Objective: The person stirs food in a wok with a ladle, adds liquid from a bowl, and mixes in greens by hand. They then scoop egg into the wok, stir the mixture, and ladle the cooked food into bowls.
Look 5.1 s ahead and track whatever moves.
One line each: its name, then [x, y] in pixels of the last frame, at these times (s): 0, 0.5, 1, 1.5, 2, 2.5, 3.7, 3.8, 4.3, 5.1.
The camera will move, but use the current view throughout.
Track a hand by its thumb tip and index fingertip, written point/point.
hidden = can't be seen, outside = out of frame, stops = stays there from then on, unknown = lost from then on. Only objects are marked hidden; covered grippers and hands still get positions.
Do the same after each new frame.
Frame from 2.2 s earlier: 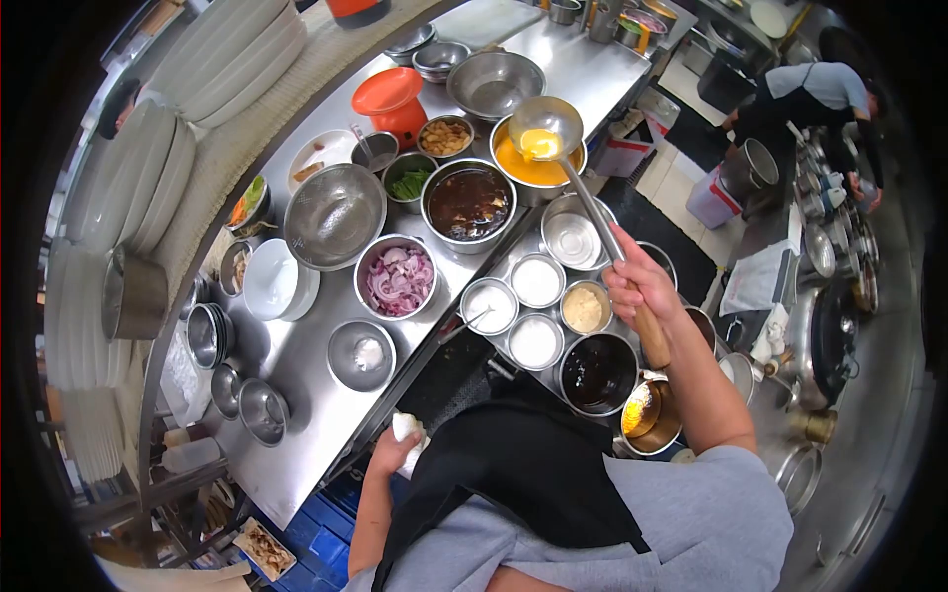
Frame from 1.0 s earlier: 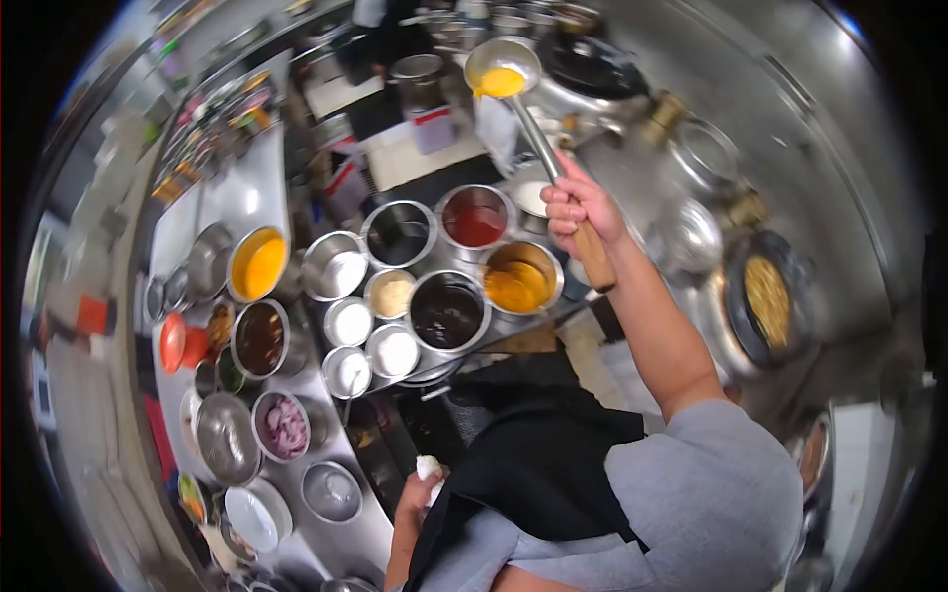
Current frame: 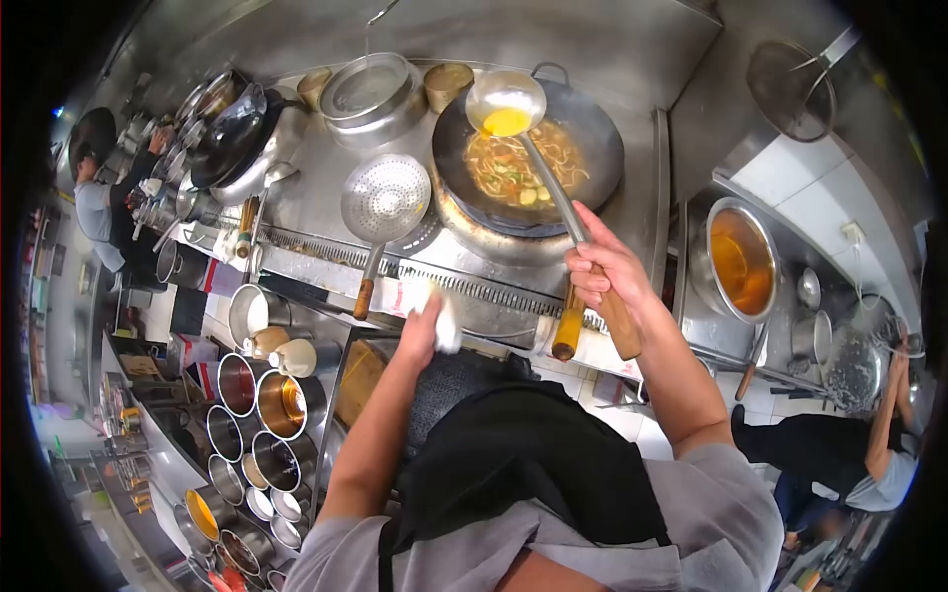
steel ladle with wooden handle: [548, 181] [587, 124] [561, 150] [600, 128] [597, 125] [581, 161] [544, 223] [487, 224] [250, 412] [187, 481]
white cloth: [438, 315] [503, 226] [501, 228] [501, 228] [501, 228] [400, 284] hidden hidden hidden hidden
left hand: [435, 294]/[442, 297] [505, 207]/[514, 222] [506, 207]/[512, 226] [507, 208]/[509, 227] [504, 212]/[506, 232] [405, 298]/[396, 280] [406, 455]/[398, 442] [397, 477]/[389, 466] [250, 564]/[245, 559] [255, 569]/[256, 565]
right hand: [582, 249]/[572, 207] [598, 190]/[604, 150] [579, 211]/[584, 174] [603, 181]/[614, 144] [599, 173]/[610, 141] [608, 217]/[603, 188] [550, 275]/[557, 237] [520, 280]/[505, 257] [305, 441]/[295, 427] [213, 497]/[209, 488]

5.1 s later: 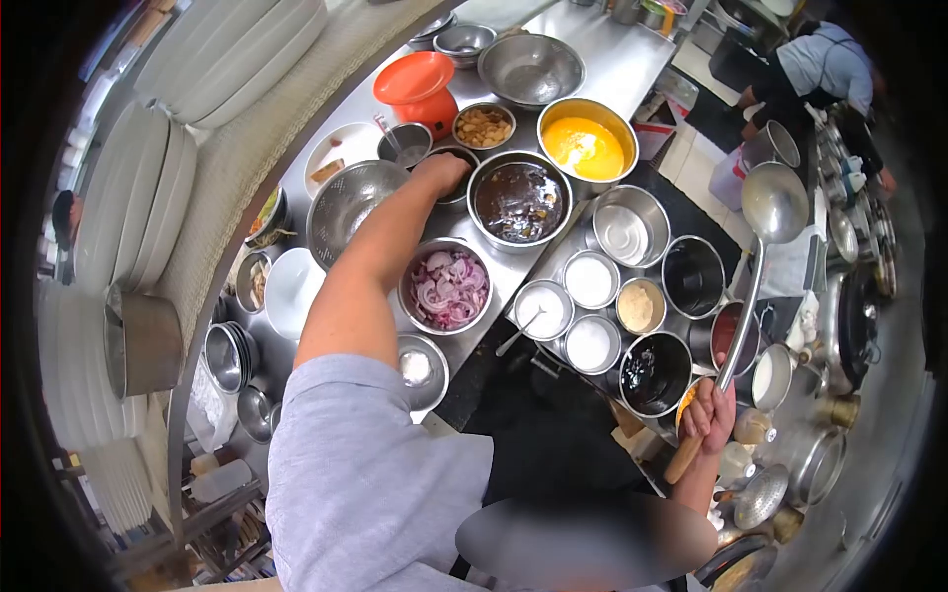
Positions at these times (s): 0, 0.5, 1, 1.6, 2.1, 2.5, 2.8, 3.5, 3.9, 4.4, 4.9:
steel ladle with wooden handle: [747, 311] [775, 339] [768, 554] outside outside outside outside outside outside outside outside
black wok of noodles: [736, 567] [736, 567] [736, 567] [736, 567] [736, 567] [736, 567] [736, 567] [736, 567] [736, 567] [721, 578] [720, 578]
white cloth: hidden hidden [705, 525] [705, 525] [705, 525] [716, 523] [707, 510] [722, 566] [702, 581] stops
pinch of chopped greens: hidden hidden [764, 425] outside outside hidden hidden hidden hidden hidden hidden
left hand: [461, 180]/[464, 178] [436, 145]/[431, 142] [758, 431]/[759, 427] outside [747, 590]/[753, 586] [709, 528]/[728, 516] [700, 516]/[720, 504] [729, 568]/[720, 567] [720, 578]/[708, 581] [711, 591]/[709, 591] outside
right hand: [721, 386]/[722, 355] [743, 406]/[747, 374] [717, 577]/[732, 560] outside outside outside outside outside outside outside outside

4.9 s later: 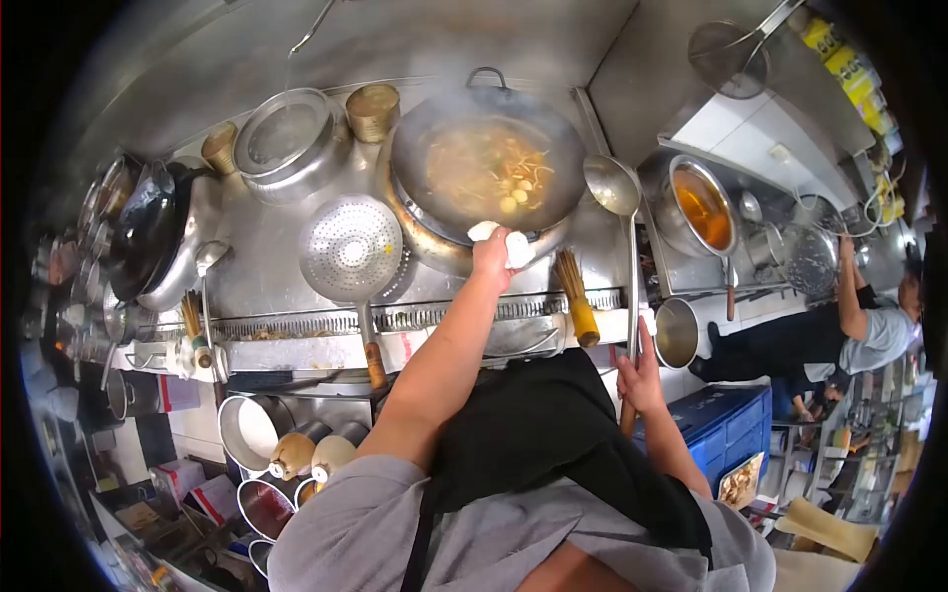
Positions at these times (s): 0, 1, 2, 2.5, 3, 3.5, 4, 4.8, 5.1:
steel ladle with wooden handle: [633, 274] [645, 260] [727, 350] [703, 441] [638, 409] [614, 515] [599, 432] [571, 475] [523, 535]
black wok of noodles: [487, 166] [488, 172] [618, 257] [652, 346] [653, 407] [656, 437] [625, 463] [608, 497] [612, 495]
white cloth: [505, 243] [492, 252] [561, 334] [570, 334] [580, 362] [590, 376] [580, 387] [568, 417] [566, 417]
left hand: [508, 227]/[513, 230] [496, 239]/[497, 238] [573, 334]/[573, 328] [580, 339]/[583, 338] [589, 366]/[589, 367] [596, 381]/[597, 382] [585, 392]/[589, 392] [572, 423]/[576, 423] [569, 421]/[576, 423]
right hand: [623, 363]/[644, 321] [627, 355]/[647, 314] [687, 417]/[692, 394] [650, 474]/[690, 469] [574, 441]/[621, 434] [558, 506]/[600, 528] [519, 427]/[565, 447] [490, 462]/[536, 485] [477, 496]/[507, 536]

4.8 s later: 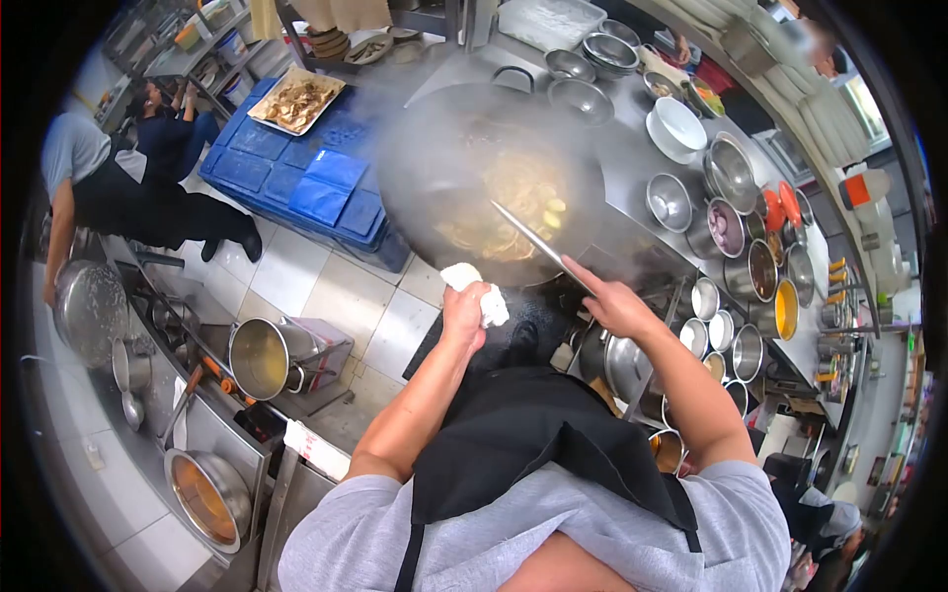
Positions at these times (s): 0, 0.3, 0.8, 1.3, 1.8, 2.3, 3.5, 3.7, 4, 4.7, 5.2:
steel ladle with wooden handle: [533, 240] [613, 223] [533, 247] [541, 219] [450, 316] [497, 233] [544, 217] [544, 217] [544, 217] [544, 217] [568, 223]
black wok of noodles: [492, 186] [487, 184] [468, 196] [414, 190] [376, 227] [392, 176] [522, 97] [526, 84] [512, 82] [469, 118] [476, 156]
white cloth: [478, 293] [480, 294] [460, 302] [432, 297] [397, 320] [404, 282] [503, 206] [517, 188] [511, 188] [473, 231] [473, 260]
white bowl with saucer: [675, 129] [675, 129] [675, 129] [675, 129] [675, 129] [675, 129] [675, 129] [679, 125] [670, 132] [609, 142] [609, 142]
left hand: [487, 285]/[482, 281] [489, 290]/[483, 282] [469, 298]/[462, 292] [440, 291]/[432, 284] [404, 311]/[395, 310] [410, 272]/[408, 270] [508, 194]/[506, 194] [515, 169]/[512, 171] [506, 169]/[510, 171] [474, 219]/[471, 218] [476, 250]/[472, 250]
right hand: [592, 307]/[570, 257] [620, 284]/[626, 233] [594, 318]/[573, 269] [552, 287]/[545, 235] [455, 337]/[432, 309] [506, 264]/[479, 228] [665, 145]/[668, 141] [668, 141]/[668, 133] [662, 149]/[658, 139] [593, 177]/[580, 181] [603, 227]/[591, 231]

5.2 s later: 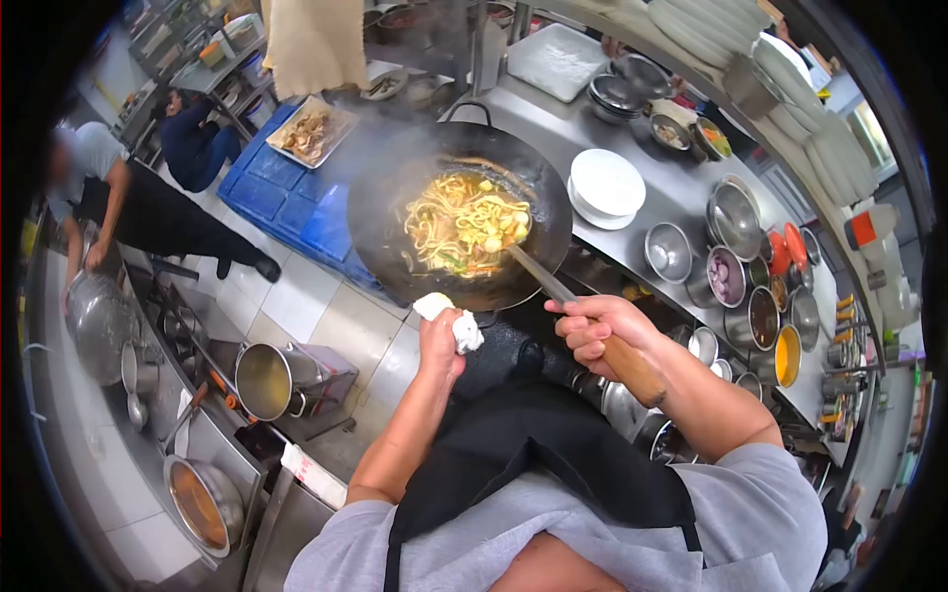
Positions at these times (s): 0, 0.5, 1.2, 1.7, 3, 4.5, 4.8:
steel ladle with wooden handle: [551, 284] [655, 226] [674, 235] [675, 185] [502, 274] [505, 251] [547, 246]
black wok of noodles: [461, 216] [501, 145] [508, 123] [527, 113] [419, 228] [408, 205] [449, 184]
white cloth: [453, 320] [491, 249] [503, 220] [511, 212] [424, 329] [419, 311] [442, 285]
left hand: [457, 310]/[453, 309] [495, 239]/[493, 237] [507, 209]/[504, 209] [517, 202]/[515, 199] [428, 319]/[422, 316] [423, 299]/[420, 296] [446, 274]/[444, 272]
right hand: [568, 305]/[558, 307] [702, 265]/[686, 250] [694, 294]/[704, 249] [755, 240]/[727, 203] [552, 332]/[529, 282] [555, 321]/[522, 275] [571, 255]/[553, 234]

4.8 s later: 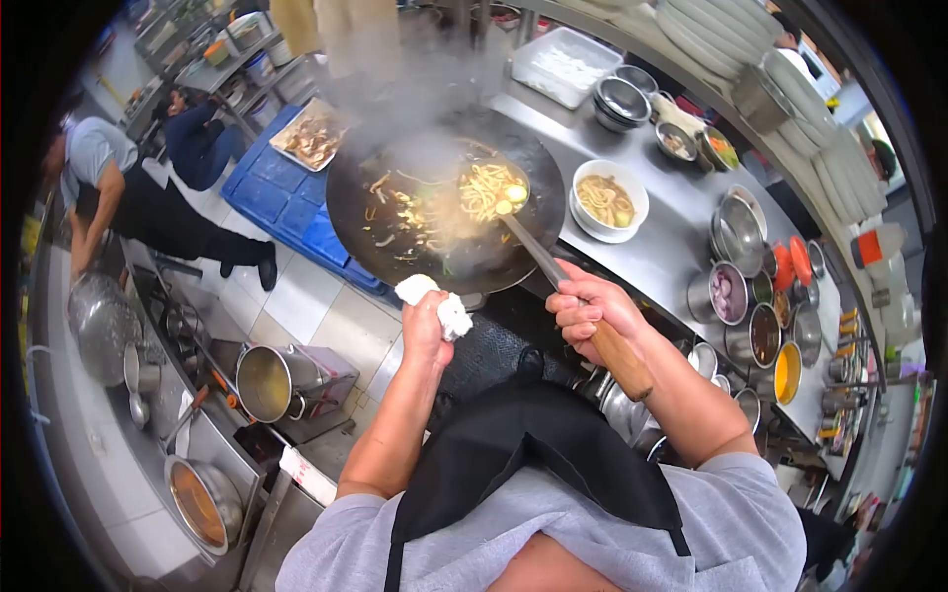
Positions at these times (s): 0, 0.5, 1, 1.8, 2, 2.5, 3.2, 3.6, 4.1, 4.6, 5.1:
steel ladle with wooden handle: [545, 263] [671, 229] [674, 247] [577, 179] [614, 224] [612, 188] [710, 190] [661, 226] [698, 195] [705, 214] [685, 223]
black wok of noodles: [446, 201] [483, 148] [506, 130] [546, 135] [549, 135] [565, 117] [567, 112] [569, 117] [569, 118] [563, 120] [564, 124]
white cloth: [437, 303] [477, 246] [492, 227] [527, 231] [521, 220] [534, 203] [530, 196] [523, 196] [519, 192] [508, 189] [499, 189]
left hand: [441, 293]/[440, 290] [483, 235]/[481, 234] [497, 217]/[494, 216] [533, 221]/[526, 216] [527, 211]/[522, 208] [543, 195]/[536, 189] [538, 191]/[532, 180] [533, 190]/[528, 182] [529, 186]/[523, 177] [519, 180]/[516, 172] [508, 181]/[505, 176]
right hand: [565, 282]/[548, 258] [702, 275]/[683, 243] [669, 325]/[688, 284] [606, 247]/[603, 198] [682, 290]/[655, 256] [653, 265]/[640, 218] [777, 244]/[747, 214] [714, 287]/[694, 252] [749, 252]/[726, 216] [763, 264]/[740, 235] [733, 275]/[713, 243]

